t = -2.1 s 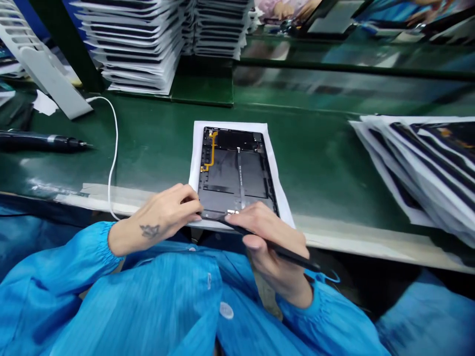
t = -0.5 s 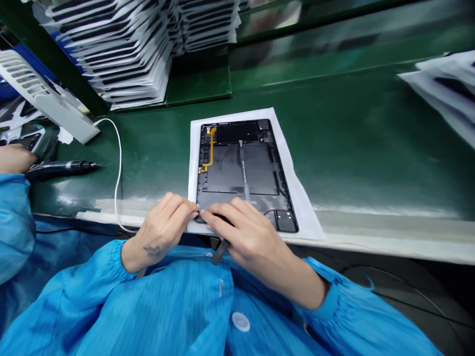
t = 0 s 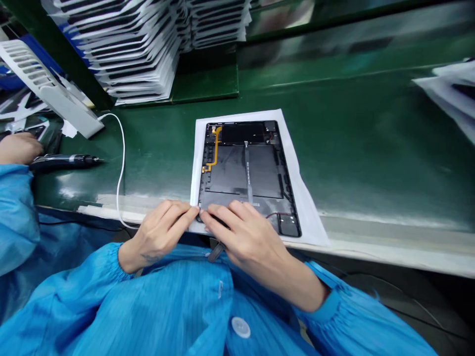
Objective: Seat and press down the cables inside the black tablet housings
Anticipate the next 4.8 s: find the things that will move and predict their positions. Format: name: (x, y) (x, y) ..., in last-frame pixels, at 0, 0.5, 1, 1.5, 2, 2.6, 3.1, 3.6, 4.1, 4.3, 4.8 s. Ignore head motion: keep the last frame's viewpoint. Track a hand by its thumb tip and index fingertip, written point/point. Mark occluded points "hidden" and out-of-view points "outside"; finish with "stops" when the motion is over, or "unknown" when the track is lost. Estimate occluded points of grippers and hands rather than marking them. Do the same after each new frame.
black tweezers: (217, 251) hidden hidden hidden hidden (285, 254) (249, 279) (260, 229) (254, 287) (268, 289) (272, 242)
black tablet housing on white sheet: (246, 176) (237, 177) (229, 172) (219, 170) (218, 167) (213, 174) (233, 174) (224, 172) (226, 172) (229, 172) (224, 171)
left hand: (187, 220)/(200, 208) (191, 221)/(198, 212) (194, 233)/(206, 219) (192, 231)/(208, 219) (191, 229)/(204, 220) (185, 224)/(192, 216) (189, 224)/(202, 216) (212, 245)/(213, 214) (194, 226)/(203, 212) (195, 226)/(204, 213) (202, 228)/(213, 215)
right hand: (214, 223)/(202, 215) (234, 221)/(211, 192) (224, 214)/(204, 209) (219, 215)/(206, 212) (207, 219)/(215, 224) (248, 225)/(224, 200) (225, 240)/(217, 229) (228, 220)/(215, 216) (230, 245)/(217, 229) (239, 245)/(227, 228) (236, 224)/(221, 216)

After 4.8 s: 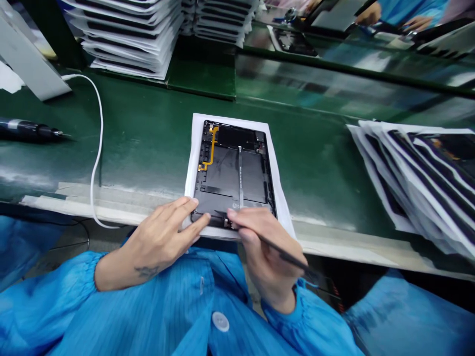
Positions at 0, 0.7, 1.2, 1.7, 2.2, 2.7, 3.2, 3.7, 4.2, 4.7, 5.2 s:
black tweezers: (273, 247) (240, 224) (275, 233) (261, 271) (238, 247) (226, 230) (234, 223) (229, 228) (340, 266) (415, 243) outside
black tablet housing on white sheet: (235, 174) (233, 175) (235, 174) (234, 175) (234, 176) (238, 166) (237, 107) (222, 79) (210, 58) stops
stack of tablet housings with white sheets: (425, 183) (425, 183) (425, 183) (425, 183) (425, 183) (425, 183) (425, 183) (425, 183) (425, 183) (425, 183) outside
left hand: (195, 228)/(207, 215) (191, 230)/(202, 217) (194, 224)/(202, 211) (211, 225)/(218, 214) (191, 231)/(192, 227) (183, 166)/(186, 168) (218, 52)/(222, 50) unknown
right hand: (234, 226)/(224, 219) (210, 215)/(203, 220) (240, 219)/(231, 223) (232, 238)/(222, 234) (238, 229)/(220, 224) (229, 209)/(214, 216) (235, 207)/(224, 203) (238, 209)/(226, 210) (360, 248)/(351, 225) (386, 223)/(404, 210) (441, 202)/(439, 196)

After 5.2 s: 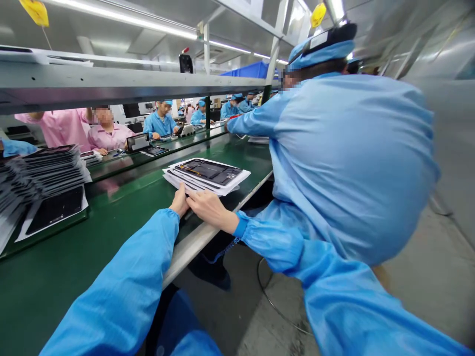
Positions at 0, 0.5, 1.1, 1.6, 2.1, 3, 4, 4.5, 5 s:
black tweezers: (204, 195) (212, 173) (194, 172) (179, 172) (175, 176) (152, 206) outside (80, 330) outside
black tablet housing on white sheet: (209, 171) (197, 168) (204, 168) (156, 183) (153, 189) (140, 190) (92, 276) (97, 277) (100, 276)
stack of tablet housings with white sheets: (206, 179) (199, 180) (205, 179) (158, 196) (153, 201) (139, 209) stops
right hand: (190, 201)/(191, 198) (203, 170)/(207, 164) (219, 162)/(218, 161) (172, 175)/(172, 174) (164, 176)/(164, 174) (154, 201)/(147, 210) outside (66, 337)/(38, 346) (42, 351)/outside

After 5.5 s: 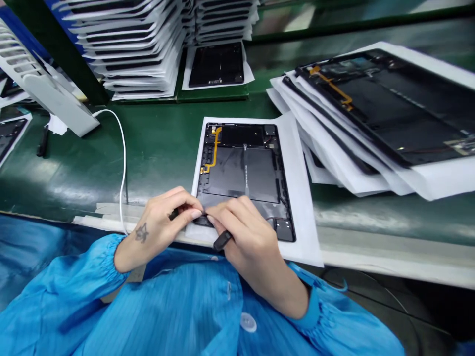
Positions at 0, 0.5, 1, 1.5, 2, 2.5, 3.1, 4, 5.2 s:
black tweezers: (223, 239) (209, 253) (216, 252) hidden hidden hidden hidden (243, 292) (238, 226)
black tablet housing on white sheet: (243, 179) (244, 179) (242, 180) (234, 175) (227, 176) (228, 173) (231, 173) (237, 179) (230, 175)
left hand: (199, 209)/(200, 214) (190, 216)/(196, 216) (187, 230)/(200, 213) (198, 224)/(207, 194) (201, 223)/(207, 195) (200, 223)/(208, 197) (198, 219)/(205, 195) (184, 226)/(201, 215) (197, 226)/(208, 215)
right hand: (219, 218)/(204, 216) (214, 226)/(198, 215) (198, 247)/(199, 209) (227, 219)/(202, 210) (219, 219)/(203, 212) (212, 222)/(209, 221) (208, 227)/(212, 227) (215, 250)/(206, 238) (211, 217)/(202, 224)

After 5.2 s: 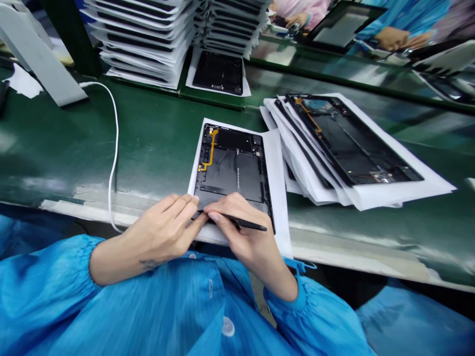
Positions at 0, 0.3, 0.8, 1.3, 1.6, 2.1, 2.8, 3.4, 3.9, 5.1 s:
black tweezers: (237, 221) (241, 225) (271, 241) (300, 252) (239, 242) (223, 246) (219, 227) (259, 238) (261, 241) (449, 204)
black tablet housing on white sheet: (233, 174) (232, 176) (231, 177) (233, 177) (235, 177) (230, 177) (231, 176) (234, 70) hidden (221, 65)
left hand: (194, 220)/(204, 210) (185, 221)/(200, 212) (213, 226)/(218, 213) (179, 213)/(201, 203) (163, 210)/(187, 204) (174, 217)/(191, 210) (180, 180)/(181, 169) (217, 15)/(213, 17) unknown
right hand: (212, 212)/(202, 218) (218, 215)/(208, 219) (239, 224)/(228, 224) (249, 223)/(236, 221) (243, 222)/(221, 215) (240, 227)/(225, 234) (240, 224)/(223, 229) (258, 222)/(252, 235) (263, 222)/(256, 234) (474, 200)/(414, 203)

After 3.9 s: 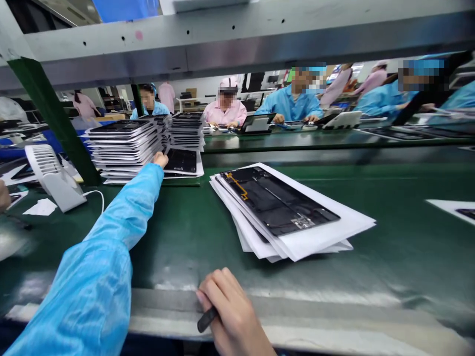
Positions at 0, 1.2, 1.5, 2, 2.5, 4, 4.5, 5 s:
black tweezers: (208, 317) (338, 243) (334, 251) (272, 292) (182, 354) (240, 310) (245, 317) (198, 289)
black tablet housing on white sheet: (276, 200) (266, 197) (265, 196) (226, 210) (189, 261) (191, 270) stops
blue plastic parts bin: (126, 9) hidden hidden hidden hidden (134, 2) (133, 121) (132, 232)
right hand: (208, 291)/(203, 308) (348, 237)/(319, 246) (337, 234)/(319, 246) (317, 296)/(271, 264) (165, 344)/(152, 328) (223, 297)/(214, 293) (223, 299)/(212, 294) (173, 264)/(160, 254)

